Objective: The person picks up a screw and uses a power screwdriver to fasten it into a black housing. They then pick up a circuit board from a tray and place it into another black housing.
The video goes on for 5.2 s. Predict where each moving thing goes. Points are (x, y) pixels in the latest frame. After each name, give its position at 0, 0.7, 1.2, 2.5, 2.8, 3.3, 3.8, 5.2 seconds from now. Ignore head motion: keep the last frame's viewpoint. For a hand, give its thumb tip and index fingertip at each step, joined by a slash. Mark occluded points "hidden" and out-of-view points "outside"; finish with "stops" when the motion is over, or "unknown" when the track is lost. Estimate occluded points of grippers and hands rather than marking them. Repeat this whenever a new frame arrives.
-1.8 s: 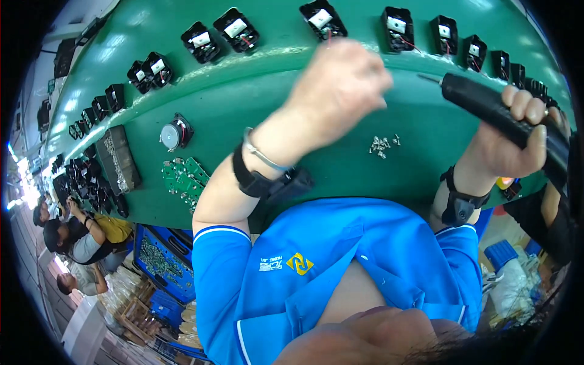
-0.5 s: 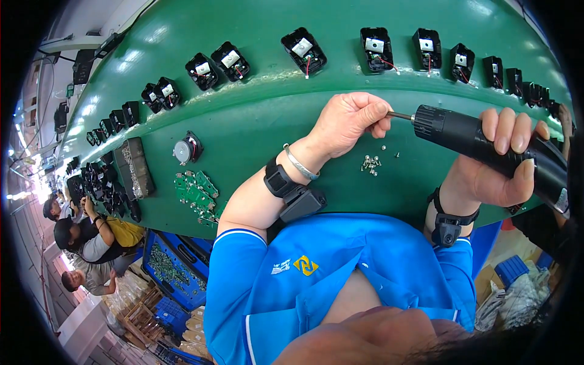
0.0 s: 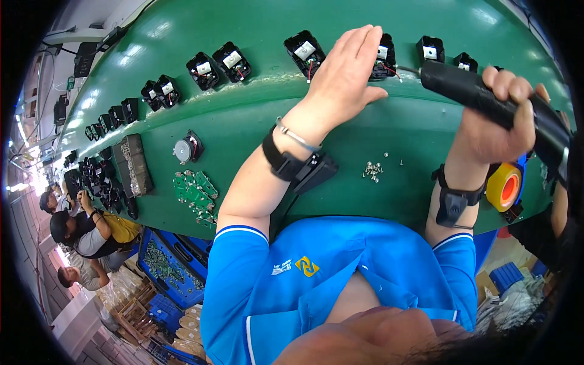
black power screwdriver: (495, 102) (465, 59) (460, 57) (503, 156) (511, 174) (514, 146) (513, 143) (479, 60)
small silver screw: (400, 68) (373, 49) hidden hidden hidden hidden hidden hidden
left hand: (380, 90)/(381, 28) (382, 81)/(370, 15) (380, 80)/(367, 15) (393, 172)/(402, 158) (402, 158)/(407, 154) (412, 101)/(417, 104) (418, 108)/(419, 103) (395, 73)/(393, 43)
right hand: (524, 107)/(543, 88) (474, 45)/(488, 28) (467, 43)/(483, 24) (527, 165)/(543, 138) (527, 179)/(542, 157) (546, 176)/(557, 136) (546, 169)/(557, 129) (472, 45)/(491, 30)

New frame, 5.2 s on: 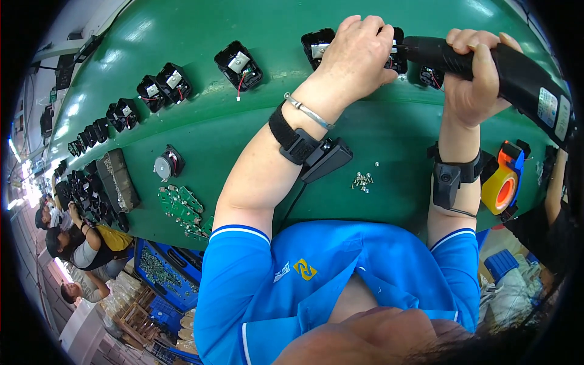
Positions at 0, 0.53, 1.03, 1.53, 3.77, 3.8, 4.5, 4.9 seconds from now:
black power screwdriver: (493, 69) (492, 72) (505, 177) (526, 168) (506, 97) (505, 97) (509, 161) (501, 191)
left hand: (391, 71)/(390, 38) (378, 66)/(386, 28) (374, 166)/(380, 161) (427, 102)/(434, 110) (406, 85)/(417, 45) (406, 85)/(417, 45) (397, 109)/(412, 73) (368, 181)/(369, 176)
right hand: (486, 52)/(509, 38) (485, 58)/(506, 39) (519, 189)/(539, 162) (554, 207)/(568, 178) (509, 87)/(527, 73) (507, 86)/(525, 72) (533, 186)/(552, 162) (511, 199)/(536, 177)

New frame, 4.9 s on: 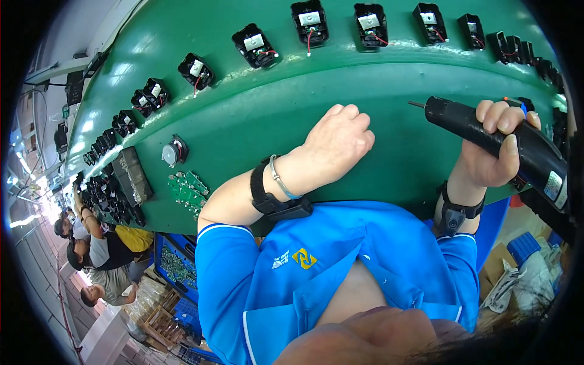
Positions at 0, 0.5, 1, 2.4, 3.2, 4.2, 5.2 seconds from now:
black power screwdriver: (497, 136) (531, 132) (530, 127) (501, 42) (494, 34) (511, 141) (530, 150)
left hand: (361, 150)/(360, 144) (421, 73)/(424, 80) (428, 65)/(431, 79) (413, 42)/(409, 11) (408, 43)/(409, 13) (369, 139)/(368, 132) (411, 77)/(418, 85)

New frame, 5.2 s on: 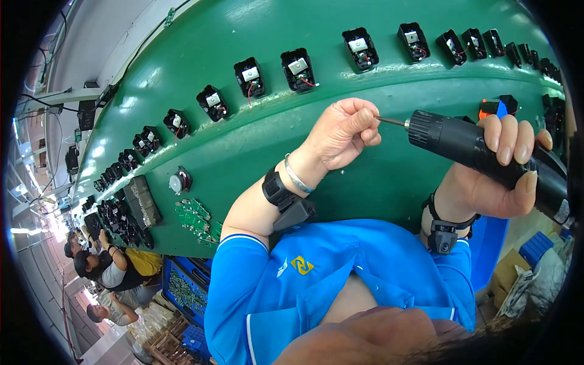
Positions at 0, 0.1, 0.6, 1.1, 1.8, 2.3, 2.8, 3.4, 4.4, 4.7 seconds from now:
black power screwdriver: (489, 154) (487, 152) (492, 159) (496, 155) (498, 67) (484, 58) (478, 56) (470, 53) (472, 55) (481, 65)
small silver screw: (377, 118) (377, 118) (386, 130) (393, 120) (412, 39) hidden hidden hidden hidden hidden
left hand: (364, 106)/(374, 111) (364, 110)/(375, 115) (384, 133)/(380, 124) (388, 123)/(393, 117) (409, 70)/(401, 29) (404, 68)/(397, 32) (399, 69)/(392, 34) (395, 69)/(389, 36) (387, 71)/(381, 31) (389, 58)/(388, 36)
right hand: (530, 189)/(548, 136) (529, 185)/(546, 130) (526, 200)/(549, 139) (531, 194)/(551, 141) (494, 46)/(517, 44) (470, 37)/(493, 32) unknown

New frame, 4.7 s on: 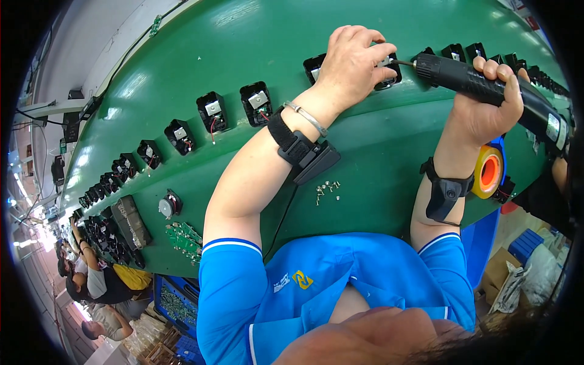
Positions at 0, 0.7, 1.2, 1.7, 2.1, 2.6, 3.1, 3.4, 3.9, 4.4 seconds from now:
black power screwdriver: (491, 89) (487, 93) (485, 79) (476, 70) (468, 67) (465, 65) (455, 64) (439, 56) (482, 105) (468, 165)
left hand: (391, 73)/(392, 50) (382, 79)/(377, 68) (374, 90)/(367, 41) (376, 82)/(373, 45) (372, 83)/(370, 47) (370, 83)/(367, 45) (363, 85)/(358, 52) (359, 84)/(354, 51) (349, 85)/(340, 52) (340, 197)/(343, 182)
right hand: (512, 82)/(520, 71) (507, 91)/(523, 68) (487, 62)/(504, 52) (474, 52)/(490, 46) (466, 49)/(481, 41) (461, 47)/(477, 38) (445, 45)/(466, 33) (413, 39)/(432, 19) (493, 87)/(517, 74) (485, 163)/(502, 134)

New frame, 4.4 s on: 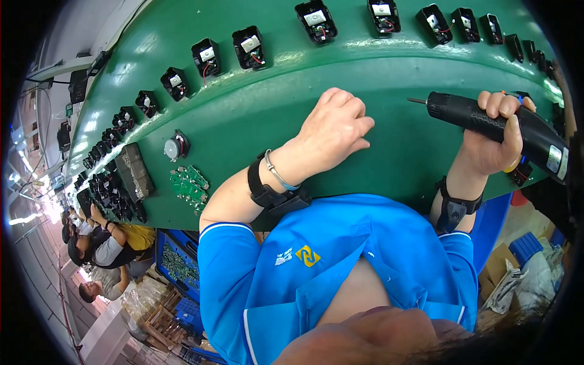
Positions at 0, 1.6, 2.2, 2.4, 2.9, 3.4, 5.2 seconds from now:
black power screwdriver: (497, 123) (520, 131) (522, 132) (526, 138) (536, 105) (509, 51) (511, 110)
small silver screw: hidden (409, 93) (417, 96) (423, 96) (459, 45) hidden hidden
left hand: (363, 145)/(367, 129) (400, 74)/(404, 87) (412, 77)/(416, 96) (419, 77)/(421, 98) (427, 44)/(415, 11) (426, 47)/(413, 14) (388, 107)/(392, 100)
right hand: (513, 123)/(529, 99) (549, 156)/(559, 117) (547, 159)/(561, 116) unknown

